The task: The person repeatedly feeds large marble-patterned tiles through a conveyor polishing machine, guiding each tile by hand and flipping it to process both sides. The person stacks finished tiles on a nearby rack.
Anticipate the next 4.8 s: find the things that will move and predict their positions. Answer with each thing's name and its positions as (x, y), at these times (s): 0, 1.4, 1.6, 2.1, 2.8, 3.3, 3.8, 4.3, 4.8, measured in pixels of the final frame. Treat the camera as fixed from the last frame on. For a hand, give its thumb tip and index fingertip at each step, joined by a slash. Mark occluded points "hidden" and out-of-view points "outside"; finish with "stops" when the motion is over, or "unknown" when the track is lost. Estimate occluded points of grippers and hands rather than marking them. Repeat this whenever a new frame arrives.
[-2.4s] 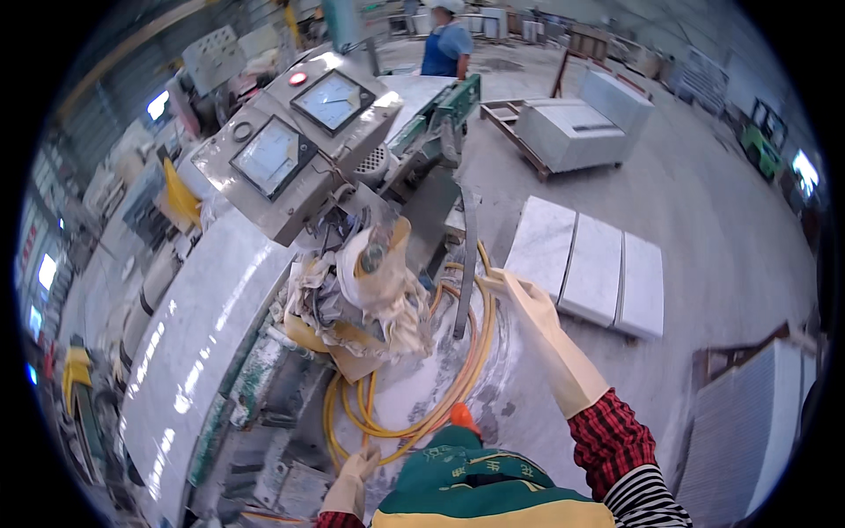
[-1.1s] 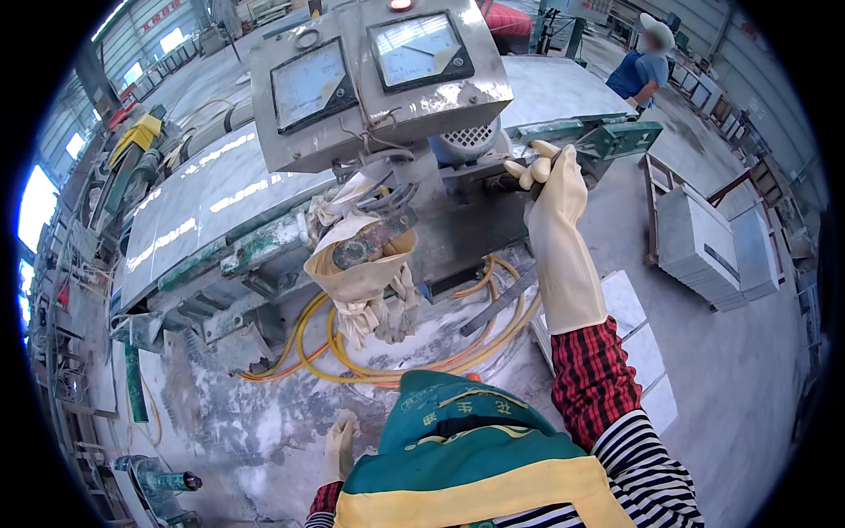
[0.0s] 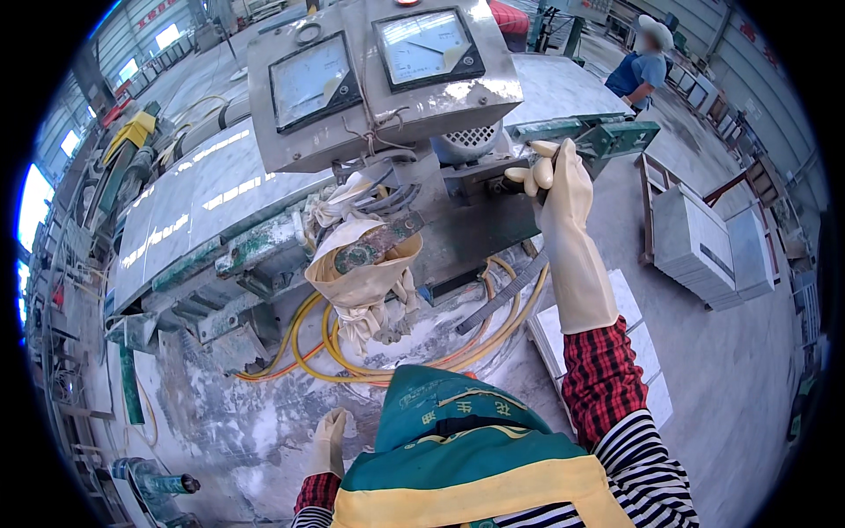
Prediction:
left hand: (345, 413)/(347, 410) (333, 465)/(332, 460) (341, 507)/(337, 502) (287, 512)/(289, 509) (169, 461)/(172, 458) (130, 427)/(133, 424) (127, 411)/(131, 411) (128, 372)/(134, 372) (113, 330)/(117, 328)
right hand: (572, 141)/(534, 146) (523, 336)/(522, 341) (436, 376)/(438, 383) (345, 357)/(355, 356) (195, 349)/(203, 349) (143, 381)/(151, 383) (108, 373)/(113, 372) (116, 370)/(122, 369) (101, 340)/(107, 340)

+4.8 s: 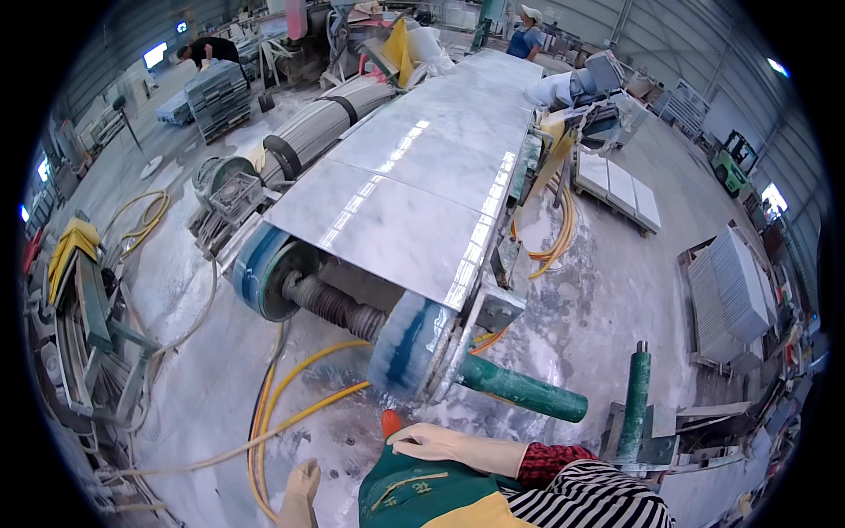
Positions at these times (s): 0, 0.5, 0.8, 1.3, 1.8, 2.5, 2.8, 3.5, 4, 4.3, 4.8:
white marble-patterned tile: (384, 227) (384, 227) (384, 227) (395, 237) (402, 214) (395, 220) (391, 237) (371, 294) (393, 308) (430, 306) (563, 440)
left hand: (317, 469)/(315, 461) (293, 386)/(290, 360) (342, 299)/(357, 259) (367, 266)/(392, 252) (347, 227)/(387, 213) (345, 224)/(377, 215) (355, 255)/(384, 246) (334, 318)/(359, 297) (329, 209)/(323, 209) (350, 198)/(340, 200) (546, 374)/(522, 370)
right hand: (395, 447)/(389, 444) (346, 385)/(341, 381) (385, 383)/(385, 381) (404, 402)/(404, 397) (432, 392)/(426, 386) (410, 367)/(403, 360) (367, 339)/(365, 333) (348, 351)/(341, 360) (345, 346)/(338, 350) (383, 362)/(380, 363) (571, 498)/(561, 494)

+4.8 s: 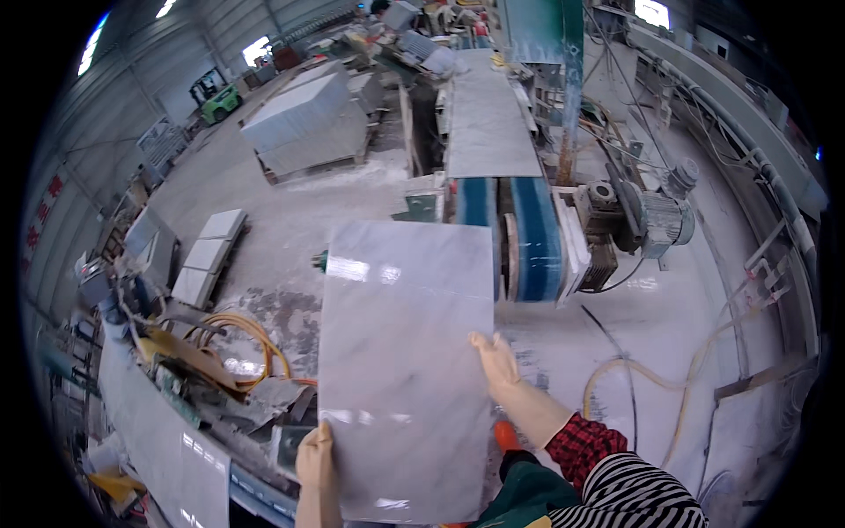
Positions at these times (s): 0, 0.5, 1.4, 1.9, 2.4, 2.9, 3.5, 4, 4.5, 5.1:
white marble-patterned tile: (407, 363) (514, 298) (484, 290) (480, 255) (491, 221) (502, 215) (505, 211) (499, 214) (489, 211) (465, 262)
left hand: (325, 422)/(333, 434) (430, 355)/(431, 375) (438, 400)/(454, 403) (438, 349)/(452, 350) (438, 324)/(451, 326) (442, 317)/(455, 322) (445, 312)/(459, 318) (447, 303)/(459, 309) (458, 303)/(470, 308) (281, 418)/(277, 410)
right hand: (472, 336)/(474, 340) (555, 287)/(558, 289) (580, 387)/(573, 402) (574, 338)/(563, 356) (567, 307)/(564, 333) (568, 308)/(564, 328) (565, 318)/(567, 321) (537, 336)/(518, 355) (548, 327)/(531, 350) (549, 313)/(541, 320)

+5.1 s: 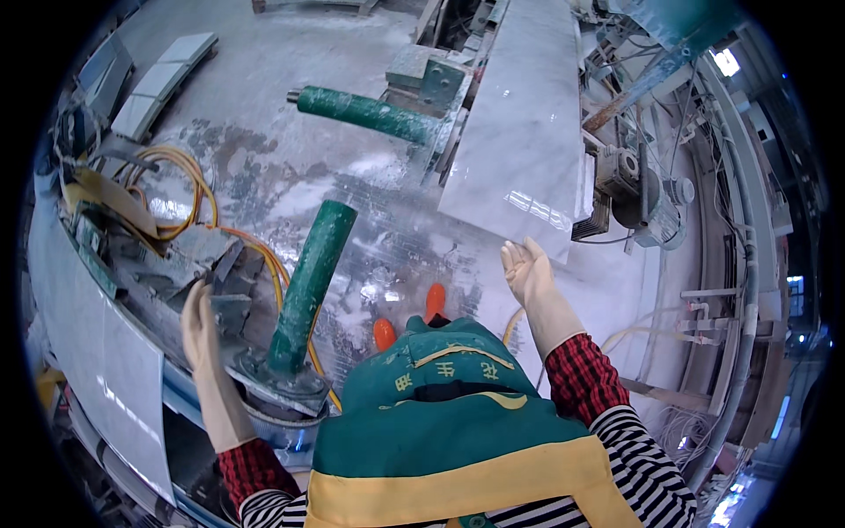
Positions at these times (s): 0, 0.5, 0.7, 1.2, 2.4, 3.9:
white marble-patterned tile: (515, 165) (495, 160) stops
left hand: (208, 295)/(203, 283) (199, 386)/(182, 377) (201, 386)/(184, 377) (208, 383)/(188, 377) (217, 386)/(196, 379) (221, 390)/(198, 386)
right hand: (527, 240)/(515, 243) (513, 245)/(517, 229) (500, 246)/(503, 234) (513, 244)/(508, 237) (477, 234)/(477, 227) (455, 228)/(457, 219)

